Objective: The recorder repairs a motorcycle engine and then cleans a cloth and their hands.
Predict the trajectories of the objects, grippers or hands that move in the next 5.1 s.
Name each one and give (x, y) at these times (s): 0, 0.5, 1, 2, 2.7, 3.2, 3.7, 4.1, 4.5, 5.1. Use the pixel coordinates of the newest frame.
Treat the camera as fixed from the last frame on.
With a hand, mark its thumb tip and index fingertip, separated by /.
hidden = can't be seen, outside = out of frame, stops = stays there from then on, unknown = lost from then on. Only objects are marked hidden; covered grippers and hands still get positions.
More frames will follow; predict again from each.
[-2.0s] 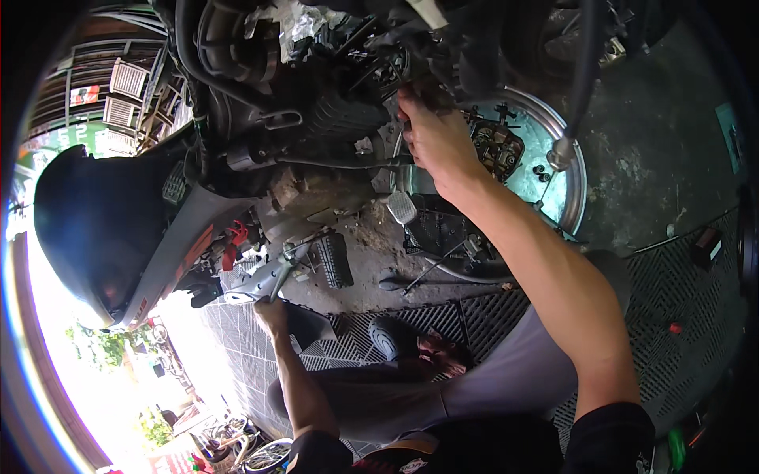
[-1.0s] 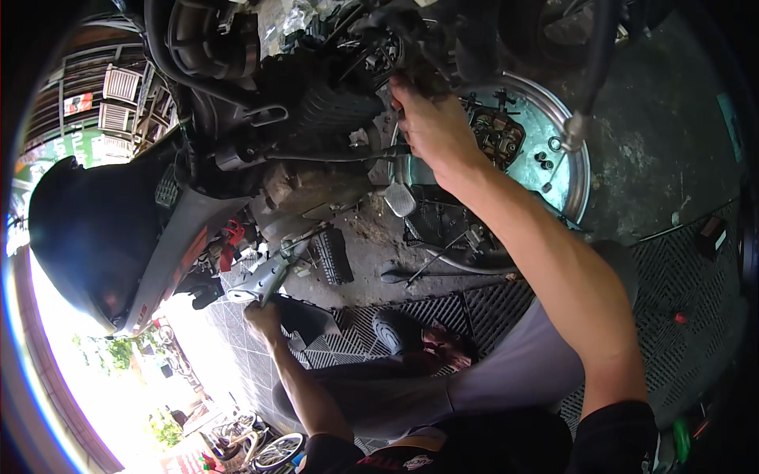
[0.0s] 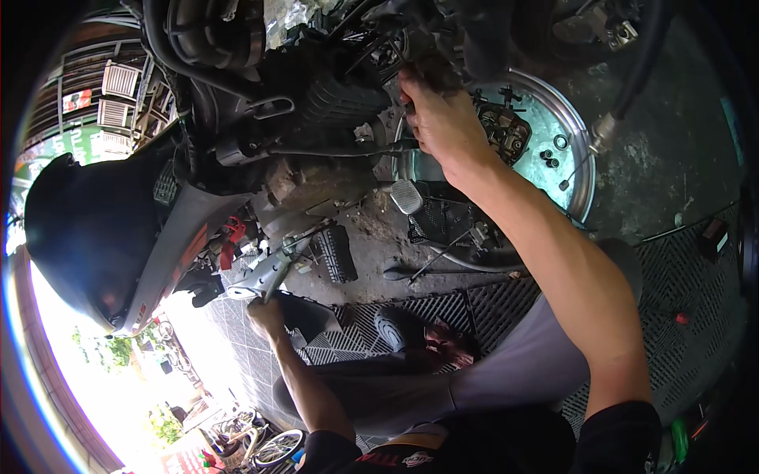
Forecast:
left hand: (271, 297)/(271, 301) (270, 295)/(271, 301) (278, 291)/(277, 294) (281, 285)/(282, 293) (278, 288)/(275, 296) (271, 288)/(273, 292) (286, 277)/(285, 286) (268, 297)/(264, 303) (258, 303)/(258, 312) (273, 292)/(272, 299)
right hand: (400, 69)/(405, 95) (404, 65)/(407, 88) (404, 69)/(406, 88) (398, 71)/(393, 86) (406, 76)/(404, 89) (388, 80)/(382, 100) (398, 81)/(398, 101) (399, 76)/(395, 92) (397, 76)/(389, 100) (402, 70)/(395, 89)

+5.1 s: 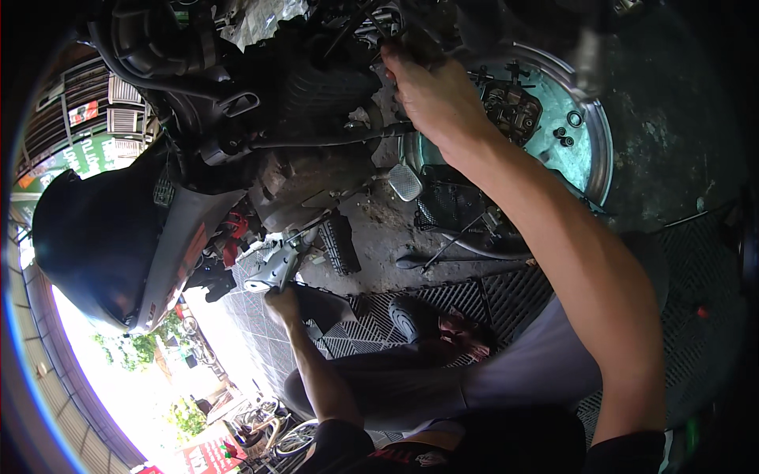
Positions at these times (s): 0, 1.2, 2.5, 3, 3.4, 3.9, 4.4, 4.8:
left hand: (287, 283)/(286, 290) (284, 284)/(282, 290) (293, 275)/(291, 279) (299, 270)/(300, 275) stops

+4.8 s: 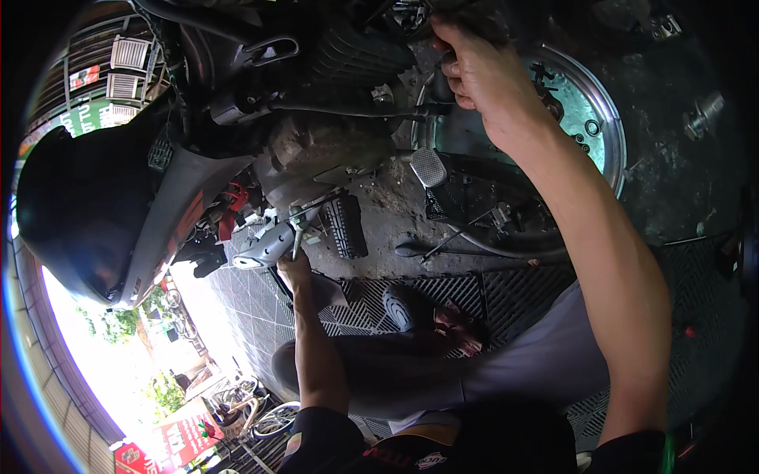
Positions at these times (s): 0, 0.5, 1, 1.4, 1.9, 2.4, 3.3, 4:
left hand: (295, 246)/(296, 258) (297, 245)/(297, 256) (301, 247)/(300, 255) (310, 243)/(305, 252) (304, 244)/(300, 256) (306, 244)/(304, 253) (295, 248)/(292, 255) (313, 242)/(309, 252)
right hand: (438, 25)/(435, 39) (432, 25)/(439, 53) (434, 28)/(445, 54) (424, 24)/(434, 53) (430, 26)/(439, 53) (428, 21)/(434, 48) (424, 35)/(425, 45) (436, 22)/(445, 48)

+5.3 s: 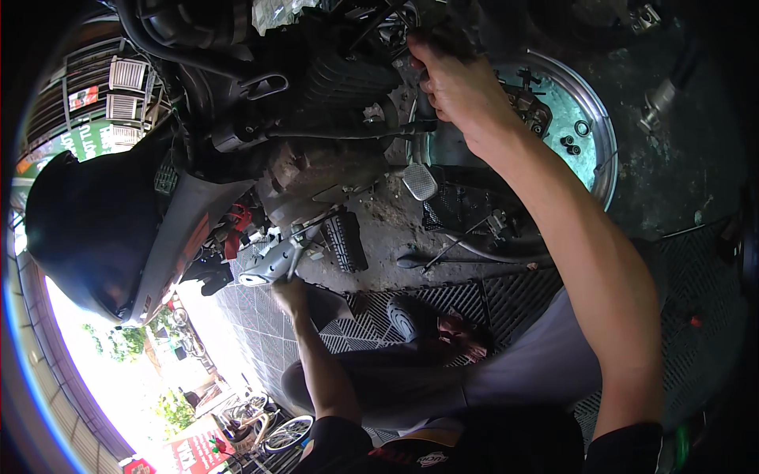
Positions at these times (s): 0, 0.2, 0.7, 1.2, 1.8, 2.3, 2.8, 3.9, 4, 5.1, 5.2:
left hand: (292, 274)/(291, 276) (300, 268)/(300, 271) (297, 268)/(298, 273) (297, 272)/(298, 279) (299, 262)/(299, 269) (312, 255)/(306, 265) (292, 274)/(291, 280) (277, 278)/(271, 297) (278, 280)/(274, 295) (277, 280)/(272, 289) (287, 275)/(278, 286)
right hand: (404, 41)/(416, 65) (410, 45)/(422, 67) (411, 47)/(424, 69) (413, 46)/(423, 67) (402, 45)/(406, 65) (413, 51)/(415, 59) (421, 66)/(417, 56) (420, 61)/(418, 51) (419, 61)/(417, 52) (415, 40)/(425, 62) (419, 44)/(430, 68)

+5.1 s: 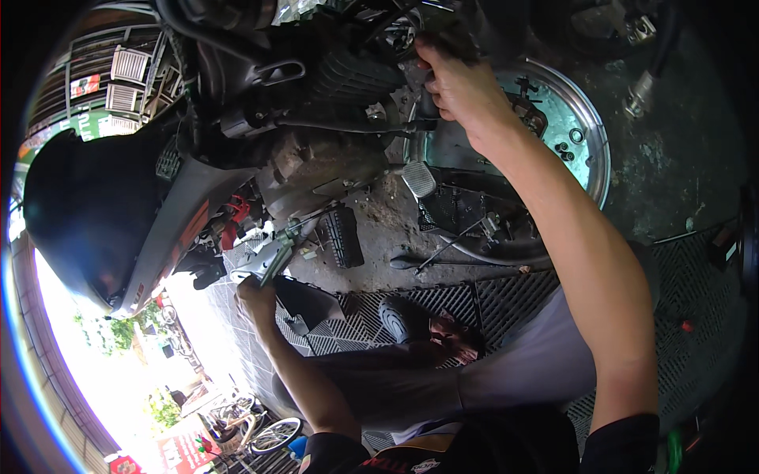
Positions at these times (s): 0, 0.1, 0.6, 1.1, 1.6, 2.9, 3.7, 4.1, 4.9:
metal kick-start lever: (274, 263) (275, 261) (282, 256) (277, 252) (263, 276) (263, 276) (263, 276) (263, 276) hidden
red-handled screwdriver: (421, 39) (424, 40) (433, 47) (537, 162) hidden (640, 235) (640, 235) hidden hidden
left hand: (265, 280)/(260, 289) (275, 274)/(267, 285) (278, 270)/(270, 278) (279, 259)/(264, 250) (315, 300)/(306, 284) (377, 328)/(372, 305) (408, 443)/(403, 434) (388, 453)/(391, 448) outside
right hand: (414, 42)/(423, 63) (418, 45)/(426, 69) (421, 52)/(432, 78) (536, 200)/(530, 210) (641, 268)/(641, 271) (490, 321)/(496, 300) (470, 391)/(478, 375) (446, 411)/(459, 404) outside

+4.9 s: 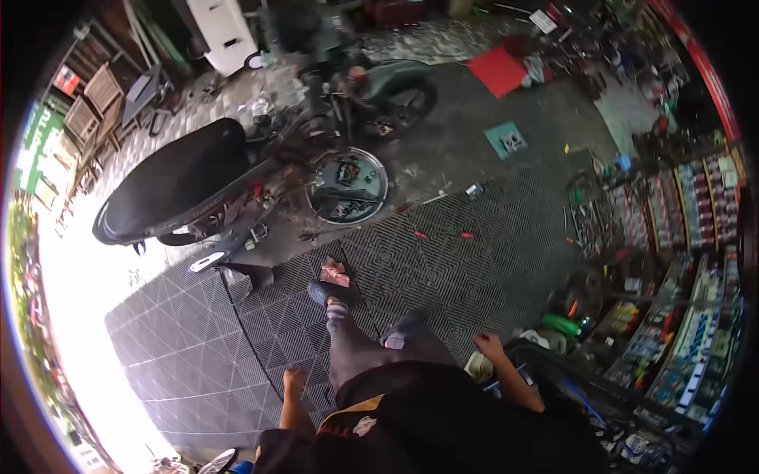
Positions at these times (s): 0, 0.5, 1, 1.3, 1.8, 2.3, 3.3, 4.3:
left hand: (304, 365)/(306, 369) (396, 269)/(389, 267) (356, 274)/(352, 276) (348, 207)/(391, 191) (392, 303)/(386, 307) (373, 314)/(374, 318) (380, 387)/(390, 384) (334, 446)/(337, 439)
right hand: (474, 334)/(474, 334) (493, 372)/(489, 370) (527, 318)/(521, 321) (541, 254)/(533, 263) (529, 239)/(526, 246) (526, 206)/(523, 212) (410, 202)/(416, 203) (265, 331)/(272, 322)

